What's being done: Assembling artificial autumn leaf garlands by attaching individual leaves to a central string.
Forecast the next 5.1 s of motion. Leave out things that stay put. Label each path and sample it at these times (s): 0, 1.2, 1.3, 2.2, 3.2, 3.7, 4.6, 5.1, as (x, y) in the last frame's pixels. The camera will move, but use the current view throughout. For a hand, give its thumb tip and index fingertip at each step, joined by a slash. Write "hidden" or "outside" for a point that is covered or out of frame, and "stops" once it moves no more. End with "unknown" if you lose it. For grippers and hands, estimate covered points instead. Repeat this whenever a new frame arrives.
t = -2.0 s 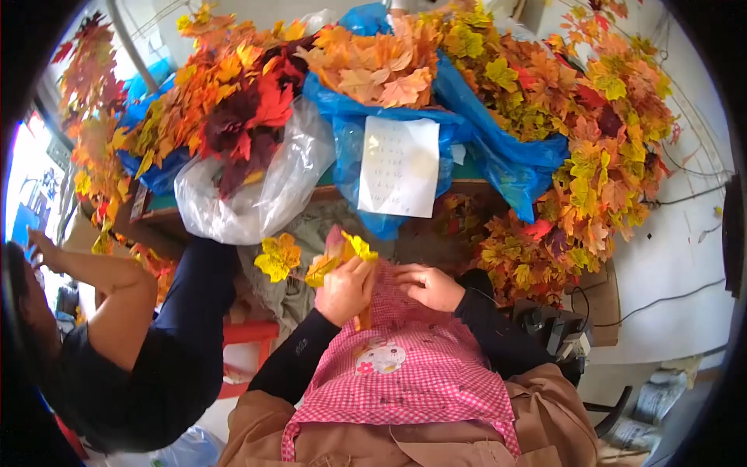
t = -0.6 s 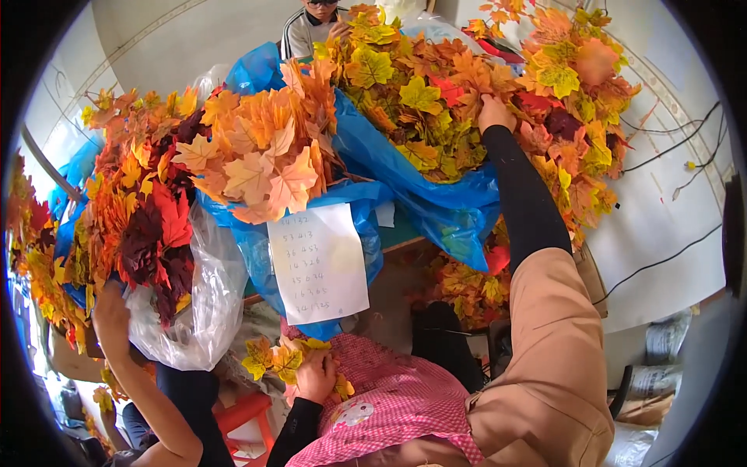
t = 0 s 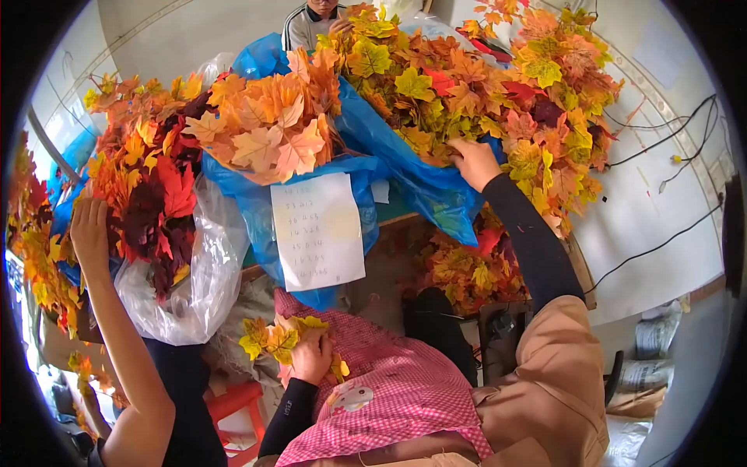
autumn leaf garland: (289, 339) (315, 356) (317, 358) (316, 358) (302, 362) (286, 349) (293, 360) (294, 354)
orange maple leaf: hidden (371, 348) (370, 347) (365, 349) (342, 376) (324, 382) (339, 391) hidden
left hand: (327, 338)/(326, 334) (335, 339)/(334, 332) (335, 339)/(336, 332) (342, 341)/(342, 336) (324, 345)/(326, 332) (312, 354)/(299, 338) (331, 356)/(329, 347) (332, 359)/(330, 351)
right hand: (452, 156)/(451, 147) (351, 329)/(347, 326) (350, 329)/(345, 324) (348, 330)/(343, 327) (348, 329)/(340, 319) (340, 343)/(338, 337) (341, 346)/(337, 342) (254, 284)/(252, 279)

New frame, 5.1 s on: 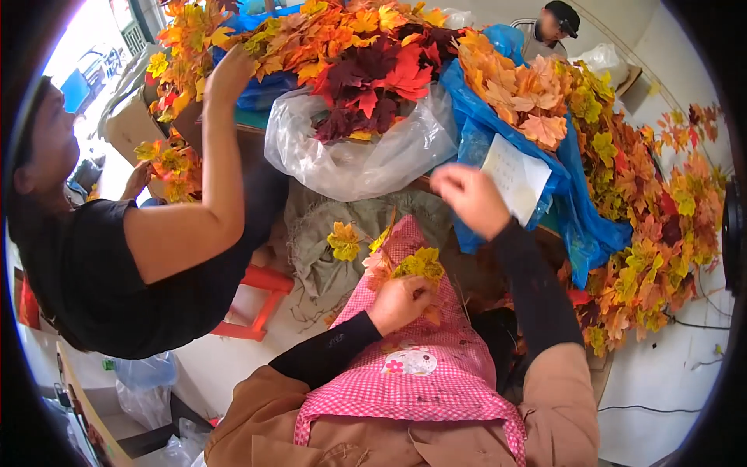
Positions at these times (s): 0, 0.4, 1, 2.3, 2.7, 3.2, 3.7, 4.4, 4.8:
autumn leaf garland: (399, 269) (389, 271) (397, 271) (430, 265) stops
red maple leaf: (409, 75) (407, 65) (427, 93) (489, 308) (485, 307) (486, 305) hidden hidden (472, 305)
left hand: (429, 295)/(430, 288) (418, 305)/(419, 299) (420, 307)/(421, 300) (456, 284)/(458, 278) (457, 279)/(460, 275) (458, 280)/(460, 276) (451, 281)/(451, 279) (449, 275)/(454, 280) (448, 273)/(456, 277)
right hand: (440, 185)/(436, 181) (396, 87)/(394, 84) (419, 65)/(416, 63) (484, 275)/(481, 269) (481, 269)/(477, 265) (482, 270)/(480, 266) (468, 277)/(468, 274) (461, 295)/(465, 281) (469, 298)/(470, 286)

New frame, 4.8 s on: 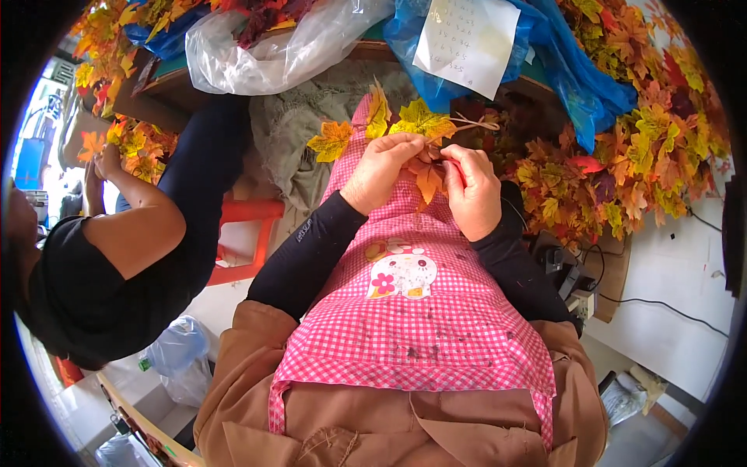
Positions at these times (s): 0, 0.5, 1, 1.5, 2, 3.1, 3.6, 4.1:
autumn leaf garland: (397, 134) (390, 129) (384, 124) (393, 135) (372, 132) (362, 120) (366, 134) (365, 133)
red maple leaf: (455, 173) (444, 192) (429, 200) (377, 211) (392, 218) (394, 198) hidden hidden
left hand: (418, 139)/(430, 143) (423, 150)/(426, 148) (423, 153)/(425, 142) (395, 159)/(396, 157) (402, 173)/(412, 154) (390, 166)/(396, 164) (406, 181)/(404, 177) (406, 180)/(405, 177)
right hand: (452, 165)/(448, 150) (469, 139)/(470, 131) (442, 149)/(442, 143) (480, 148)/(487, 166) (441, 192)/(429, 191) (453, 183)/(447, 190) (569, 28)/(563, 31) (574, 21)/(575, 25)

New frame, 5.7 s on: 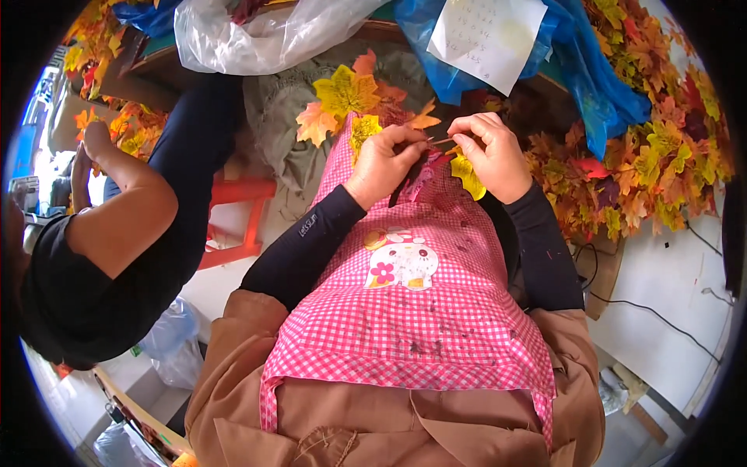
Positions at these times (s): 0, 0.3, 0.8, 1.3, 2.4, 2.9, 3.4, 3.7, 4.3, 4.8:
autumn leaf garland: (364, 119) (363, 122) (362, 123) (363, 123) (365, 122) (369, 131) (366, 136) (353, 129) (355, 141) (355, 135)
yellow-green maple leaf: (468, 174) (463, 174) (461, 172) (466, 171) (461, 183) (452, 194) (446, 200) (421, 163) (434, 172) (440, 174)
left hand: (421, 148)/(421, 142) (426, 147)/(429, 142) (428, 146)/(428, 142) (433, 149)/(431, 144) (431, 151)/(427, 148) (420, 163)/(419, 159) (418, 164)/(418, 160) (406, 134)/(407, 131) (412, 139)/(411, 140) (422, 149)/(421, 137)
right hand: (459, 137)/(458, 132) (452, 135)/(451, 130) (449, 132)/(449, 127) (452, 134)/(447, 131) (450, 142)/(448, 137) (436, 157)/(437, 153) (430, 159)/(431, 155) (433, 163)/(430, 138) (455, 138)/(452, 129) (446, 138)/(450, 129)

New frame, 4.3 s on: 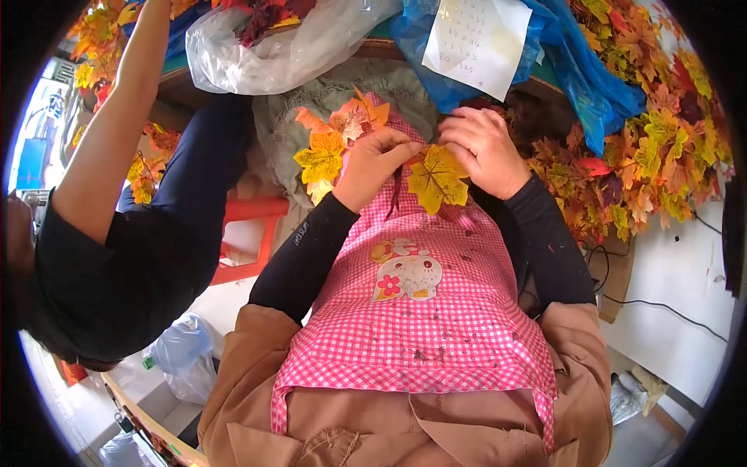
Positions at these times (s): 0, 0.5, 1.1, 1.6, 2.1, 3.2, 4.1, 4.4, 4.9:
autumn leaf garland: (362, 152) (362, 146) (373, 151) (364, 153) (370, 159) (387, 163) stops
yellow-green maple leaf: (438, 179) (444, 180) (429, 199) (427, 201) (424, 211) (448, 201) (445, 205) stops
peach maple leaf: hidden hidden hidden hidden outside (480, 189) (470, 175) stops
left hand: (415, 148)/(415, 149) (425, 157)/(424, 146) (430, 150)/(430, 145) (428, 158)/(429, 149) (423, 173)/(424, 165) (441, 151)/(443, 142) (450, 148)/(452, 142) (449, 148)/(451, 143) (449, 151)/(450, 148)
right hand: (456, 144)/(452, 136) (447, 145)/(450, 136) (455, 151)/(454, 133) (511, 11)/(509, 10) outside (482, 159)/(480, 154) (473, 143)/(470, 139) stops

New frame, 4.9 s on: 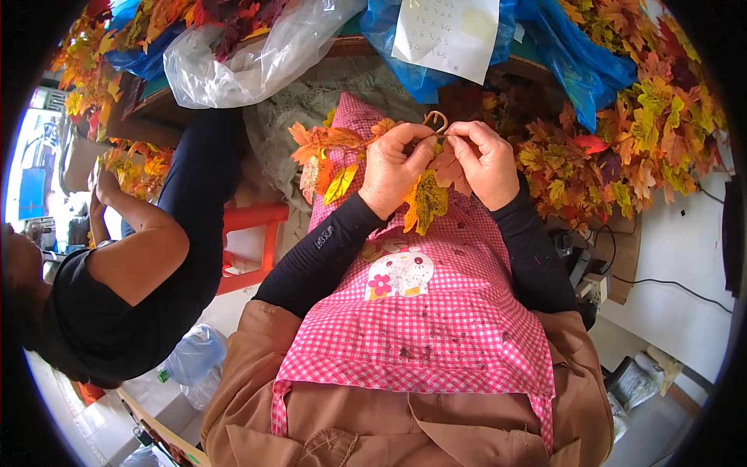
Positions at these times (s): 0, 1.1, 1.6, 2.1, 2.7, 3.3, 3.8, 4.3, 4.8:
autumn leaf garland: (371, 166) (368, 178) (368, 177) (369, 174) (359, 181) (362, 174) (354, 174) (346, 165) (355, 161)
yellow-green maple leaf: (428, 200) (427, 213) (425, 215) (422, 223) (397, 222) (386, 209) hidden hidden hidden
peach maple leaf: (452, 168) (447, 178) (451, 180) (453, 193) (444, 191) (427, 186) (422, 198) (416, 192) (412, 187)
left hand: (432, 143)/(432, 139) (424, 156)/(425, 153) (425, 159)/(425, 155) (426, 170)/(426, 166) (399, 180)/(404, 175) (413, 156)/(418, 155) (408, 180)/(417, 173) (406, 160)/(408, 165) (408, 175)/(412, 170)
right hand: (456, 136)/(453, 129) (442, 148)/(438, 149) (440, 153)/(436, 153) (437, 167)/(434, 162) (433, 167)/(425, 163) (428, 155)/(427, 149) (434, 176)/(422, 166) (407, 211)/(397, 196) (577, 73)/(577, 69)

